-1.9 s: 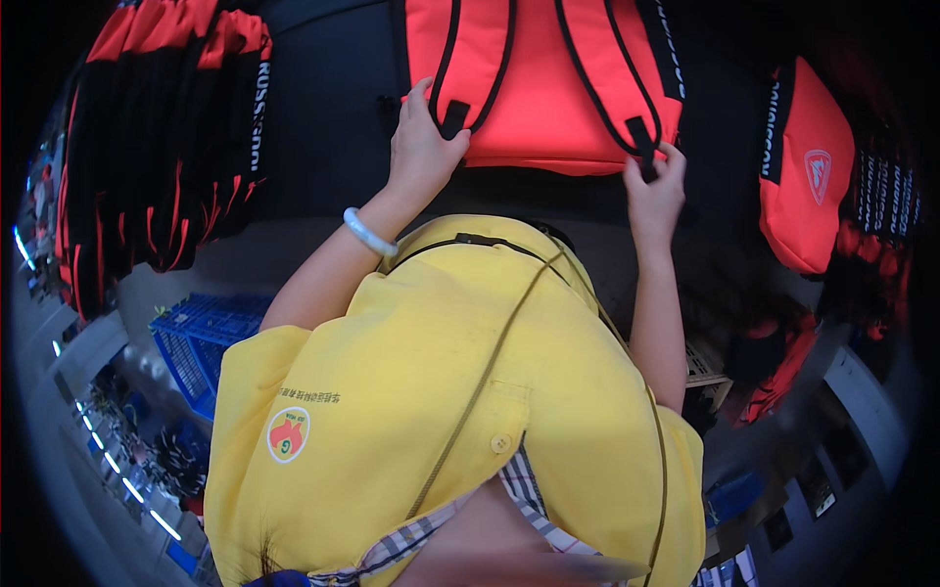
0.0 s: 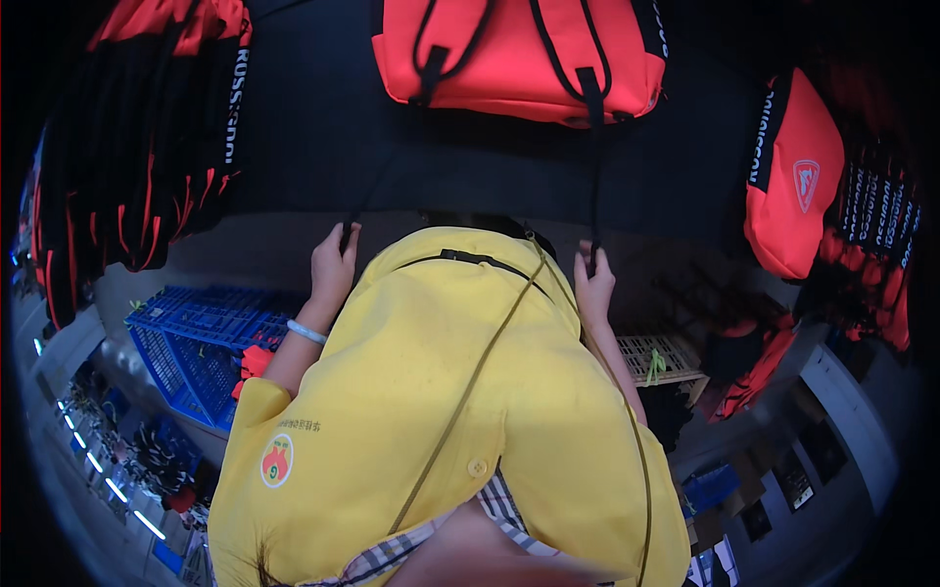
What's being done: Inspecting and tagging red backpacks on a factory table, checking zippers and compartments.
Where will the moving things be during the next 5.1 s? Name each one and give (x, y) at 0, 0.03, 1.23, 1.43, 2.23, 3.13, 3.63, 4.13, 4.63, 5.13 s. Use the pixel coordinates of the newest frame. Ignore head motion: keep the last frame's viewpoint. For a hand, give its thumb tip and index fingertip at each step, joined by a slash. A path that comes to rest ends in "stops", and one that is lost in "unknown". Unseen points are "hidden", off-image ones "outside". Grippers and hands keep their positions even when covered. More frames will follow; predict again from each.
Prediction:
red backpack with black trim: (517, 47) (517, 46) (527, 36) (520, 57) (507, 132) (508, 141) (499, 138) (490, 140) (472, 151) (458, 147)
black thread snips: hidden hidden hidden hidden hidden hidden hidden hidden (634, 239) (576, 201)
left hand: (355, 235)/(346, 220) (352, 238)/(342, 223) (515, 168)/(522, 162) (510, 133)/(517, 136) (589, 205)/(585, 182) (581, 220)/(575, 189) (560, 190)/(552, 153) (541, 215)/(535, 136) (522, 276)/(507, 160) (510, 281)/(493, 163)
right hand: (577, 256)/(591, 235) (576, 260)/(591, 240) (572, 90)/(586, 84) (589, 109)/(594, 113) (630, 190)/(614, 197) (617, 192)/(617, 186) (591, 346)/(554, 302) (572, 318)/(569, 319) (628, 243)/(648, 233) (567, 214)/(603, 193)

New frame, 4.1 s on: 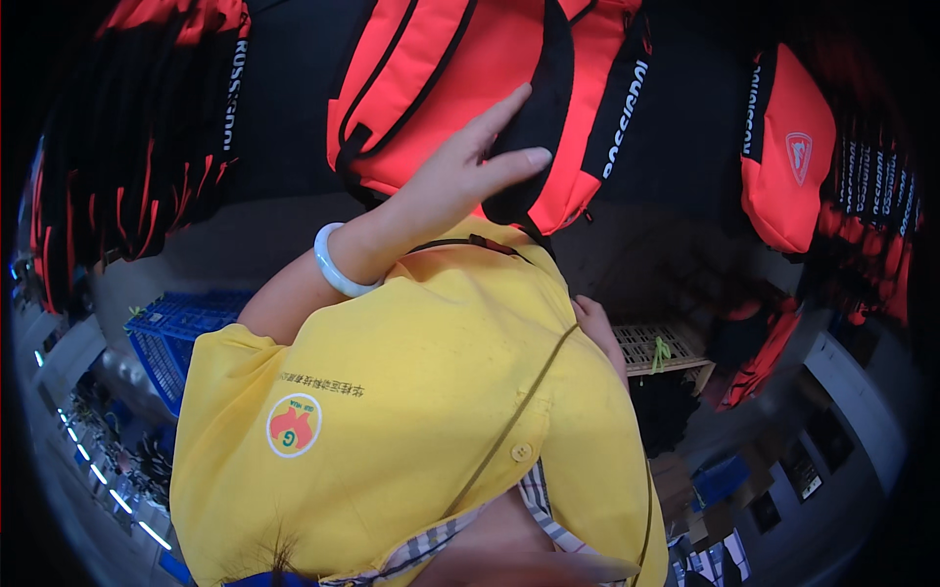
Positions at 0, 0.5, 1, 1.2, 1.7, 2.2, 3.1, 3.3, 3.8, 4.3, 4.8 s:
red backpack with black trim: (482, 95) (464, 105) (450, 102) (452, 103) (448, 105) (446, 104) (442, 108) (446, 105) (453, 102) (457, 97) (466, 85)
black thread snips: hidden (632, 184) (570, 146) (564, 148) (580, 148) (584, 154) (571, 197) (562, 195) (606, 200) (555, 186) (530, 191)
left hand: (536, 161)/(526, 93) (520, 228)/(499, 113) (508, 234)/(486, 117) (507, 235)/(482, 120) (509, 236)/(483, 121) (518, 241)/(484, 124) (516, 239)/(489, 120) (517, 238)/(489, 121) (503, 208)/(481, 123) (450, 177)/(475, 166) (455, 74)/(464, 80)
right hand: (574, 296)/(570, 299) (626, 188)/(645, 178) (562, 159)/(596, 137) (557, 157)/(590, 137) (572, 163)/(604, 140) (572, 169)/(602, 150) (562, 212)/(590, 192) (555, 207)/(583, 186) (653, 165)/(570, 200) (514, 190)/(525, 174) (504, 195)/(514, 194)

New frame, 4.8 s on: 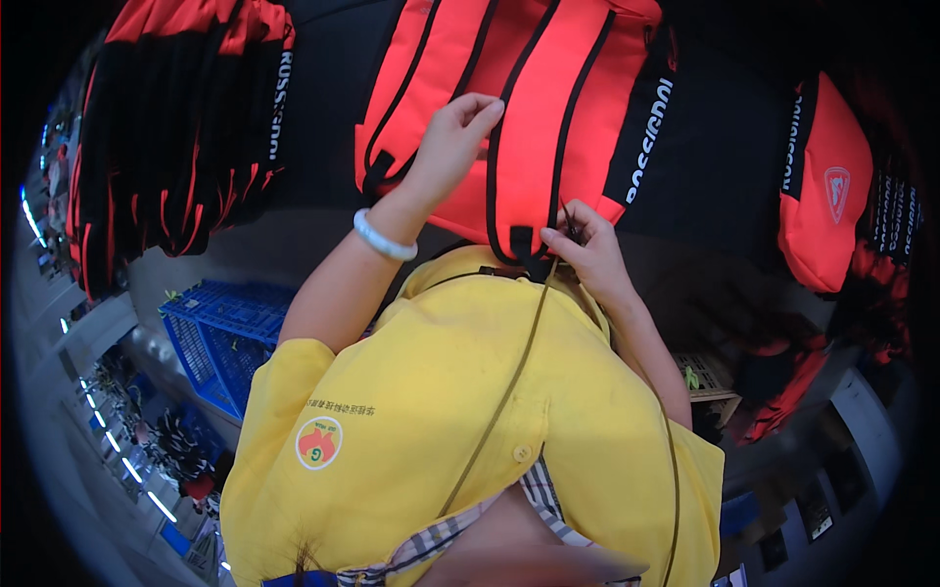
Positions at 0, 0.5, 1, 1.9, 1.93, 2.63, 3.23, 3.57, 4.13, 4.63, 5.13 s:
red backpack with black trim: (511, 117) (521, 99) (520, 130) (500, 117) (500, 115) (495, 103) (474, 132) (495, 145) (525, 149) (519, 75) (515, 104)
black thread snips: (570, 227) (630, 102) (602, 249) hidden hidden hidden hidden hidden hidden hidden hidden
left hand: (500, 107)/(509, 111) (515, 113)/(514, 128) (523, 222)/(523, 210) (377, 155)/(370, 145) (371, 154)/(362, 141) (415, 166)/(394, 117) (364, 143)/(417, 136) (391, 165)/(444, 165) (360, 231)/(375, 235) (414, 160)/(413, 159) (371, 239)/(346, 223)
right hand: (544, 231)/(554, 230) (606, 88)/(593, 87) (566, 249)/(564, 238) (640, 301)/(648, 287) (638, 301)/(645, 289) (543, 227)/(591, 178) (651, 246)/(626, 220) (621, 246)/(592, 226) (620, 271)/(607, 271) (626, 170)/(619, 156) (622, 258)/(637, 237)

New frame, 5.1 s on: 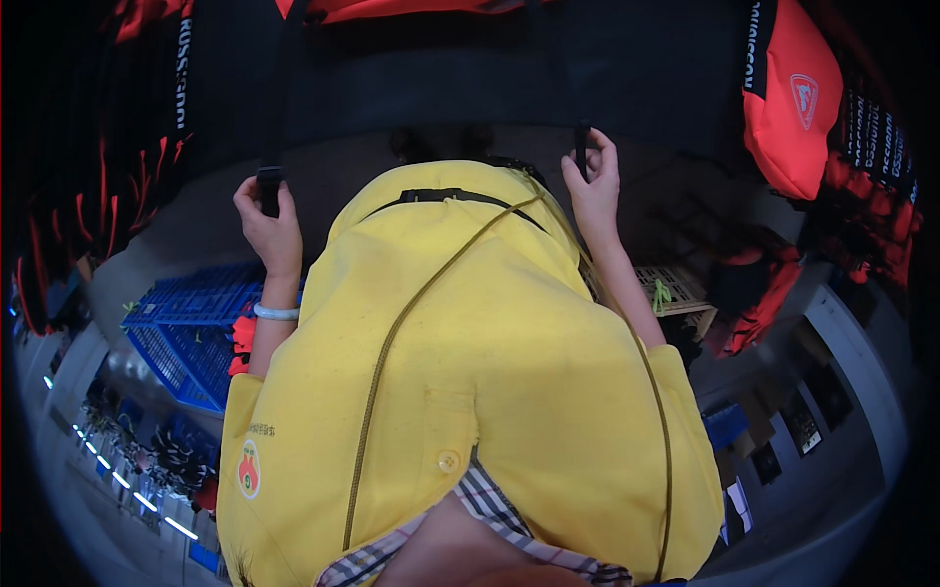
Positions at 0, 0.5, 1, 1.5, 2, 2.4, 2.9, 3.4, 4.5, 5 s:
red backpack with black trim: (419, 4) outside outside outside outside outside outside outside outside outside
black thread snips: hidden hidden hidden hidden hidden hidden (552, 165) (511, 152) (465, 143) (476, 137)
left hand: (282, 181)/(253, 170) (364, 189)/(378, 134) (395, 197)/(417, 115) (412, 211)/(429, 102) (446, 172)/(448, 118) (444, 183)/(454, 119) (438, 193)/(455, 129) (440, 204)/(461, 143) (438, 201)/(457, 151) (437, 200)/(457, 161)
right hand: (567, 156)/(581, 132) (541, 165)/(513, 124) (463, 172)/(447, 108) (458, 174)/(444, 107) (495, 154)/(477, 125) (504, 177)/(525, 168) (530, 160)/(548, 142) (491, 159)/(521, 144) (452, 163)/(478, 130) (458, 155)/(485, 127)

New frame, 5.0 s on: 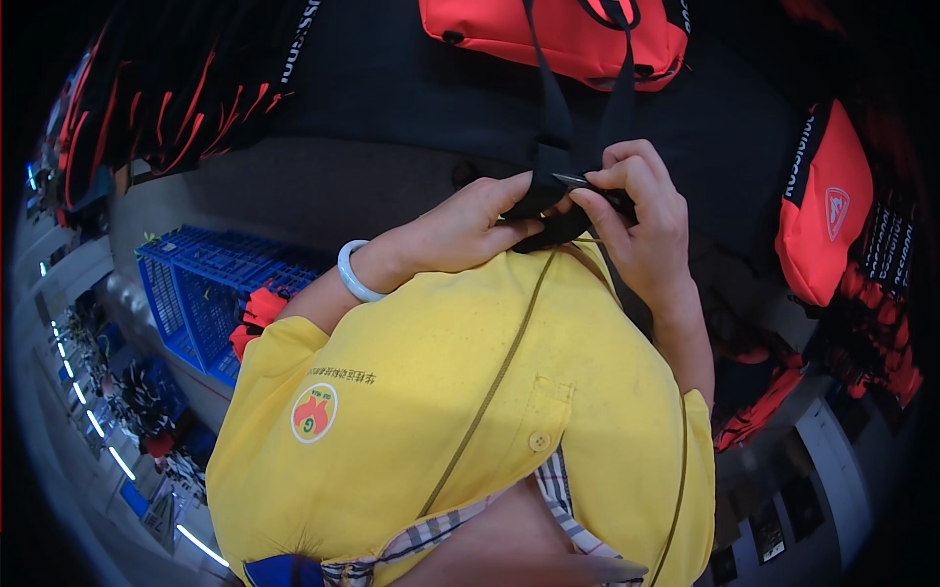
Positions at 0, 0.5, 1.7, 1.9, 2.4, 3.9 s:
red backpack with black trim: (555, 29) (557, 30) (551, 37) (558, 41) (551, 64) (542, 83)
left hand: (537, 229)/(564, 202) (540, 229)/(568, 203) (365, 193)/(370, 182) (358, 196)/(362, 185) (355, 225)/(352, 224) (399, 121)/(410, 134)
right hand: (575, 196)/(603, 181) (579, 197)/(604, 178) (633, 196)/(636, 197) (643, 222)/(647, 223) (629, 265)/(627, 266) (649, 178)/(644, 176)

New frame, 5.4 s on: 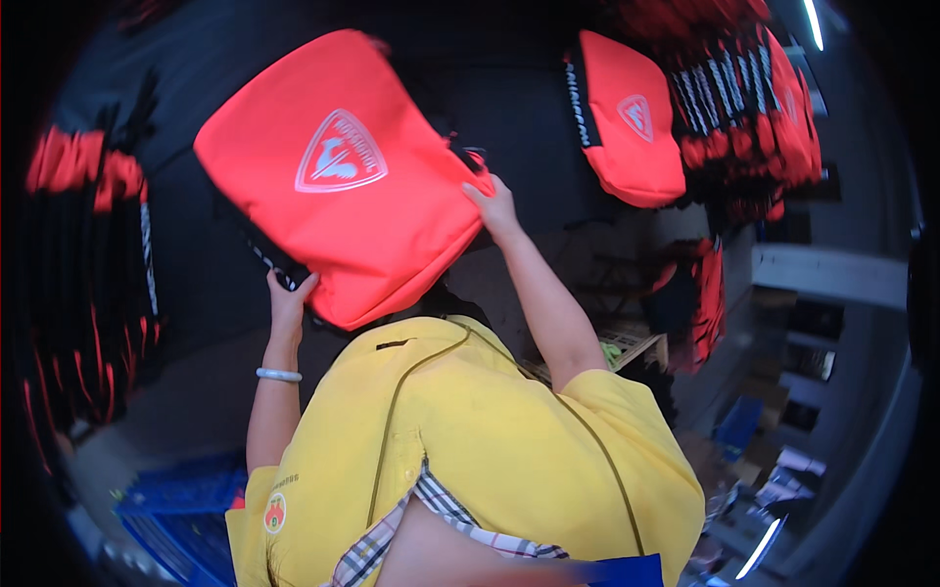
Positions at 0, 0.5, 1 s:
red backpack with black trim: (341, 176) (659, 128) (633, 108)
left hand: (314, 275)/(285, 263) (570, 157)/(546, 129) (395, 189)/(396, 187)
right hand: (463, 185)/(473, 178) (749, 179)/(750, 184) (628, 176)/(649, 170)

